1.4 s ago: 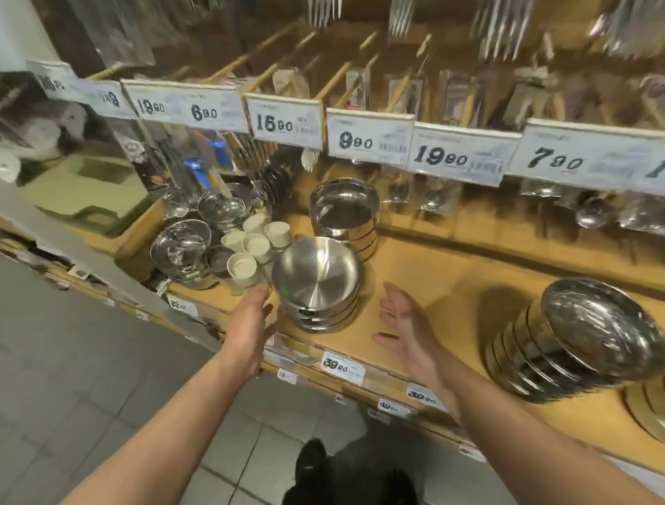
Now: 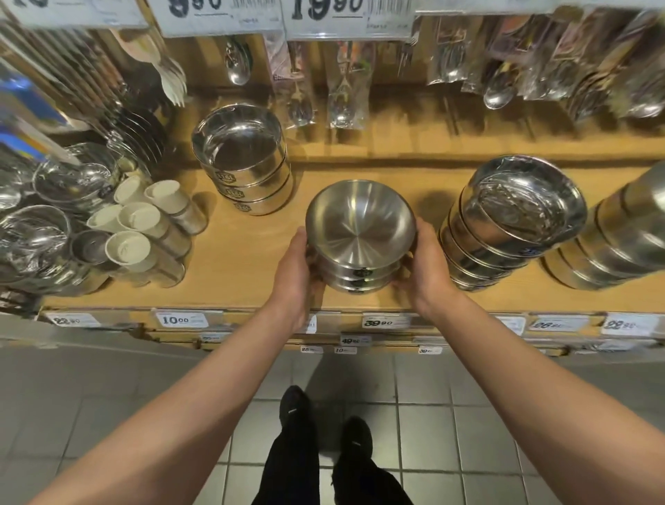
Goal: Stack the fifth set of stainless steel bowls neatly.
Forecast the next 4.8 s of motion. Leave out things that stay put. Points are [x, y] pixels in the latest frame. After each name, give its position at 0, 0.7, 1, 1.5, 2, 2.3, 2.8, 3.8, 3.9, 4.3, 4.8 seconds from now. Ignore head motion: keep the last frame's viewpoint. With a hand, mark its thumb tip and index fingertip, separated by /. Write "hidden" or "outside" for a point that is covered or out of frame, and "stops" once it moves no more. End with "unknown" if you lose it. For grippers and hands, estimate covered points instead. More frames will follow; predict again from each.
stack of three polished steel bowls: [244, 156] [244, 156] [244, 156] [244, 156] [244, 155] [248, 182] [238, 241] [237, 216] stops
left hand: [308, 230]/[333, 236] [272, 235]/[291, 238] [195, 220]/[209, 218] [206, 151]/[211, 152] [196, 161]/[224, 154] [203, 192]/[218, 175] [184, 256]/[203, 243] [293, 278]/[301, 276] [310, 261]/[315, 253] [321, 228]/[315, 218] [321, 220]/[328, 216]
right hand: [409, 223]/[389, 227] [417, 261]/[393, 266] [297, 268]/[288, 269] [261, 180]/[258, 172] [267, 159]/[286, 147] [270, 188]/[279, 172] [270, 245]/[276, 223] [398, 309]/[378, 305] [424, 283]/[401, 285] [402, 233]/[390, 218] [401, 221]/[395, 206]

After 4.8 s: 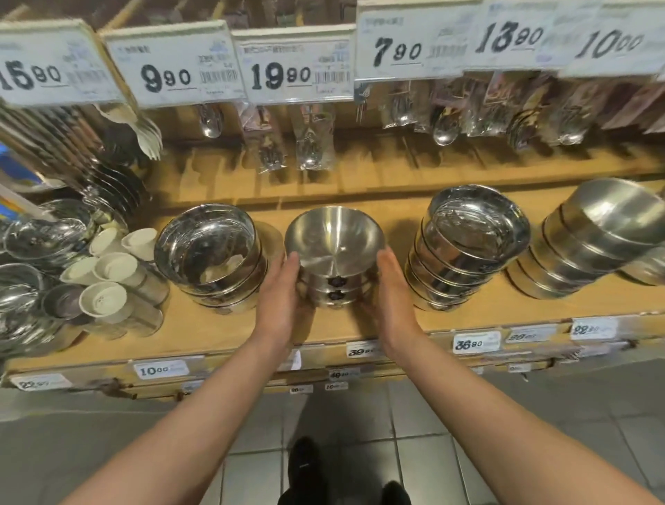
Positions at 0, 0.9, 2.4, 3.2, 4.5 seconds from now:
tall stack of polished steel bowls: [465, 246] [465, 246] [450, 225] stops
left hand: [296, 256]/[303, 251] [305, 245]/[314, 235] [415, 256]/[410, 240] [526, 268]/[508, 258] [626, 269]/[609, 263]
right hand: [371, 250]/[365, 237] [371, 239]/[368, 219] [472, 240]/[455, 235] [624, 273]/[603, 261] outside

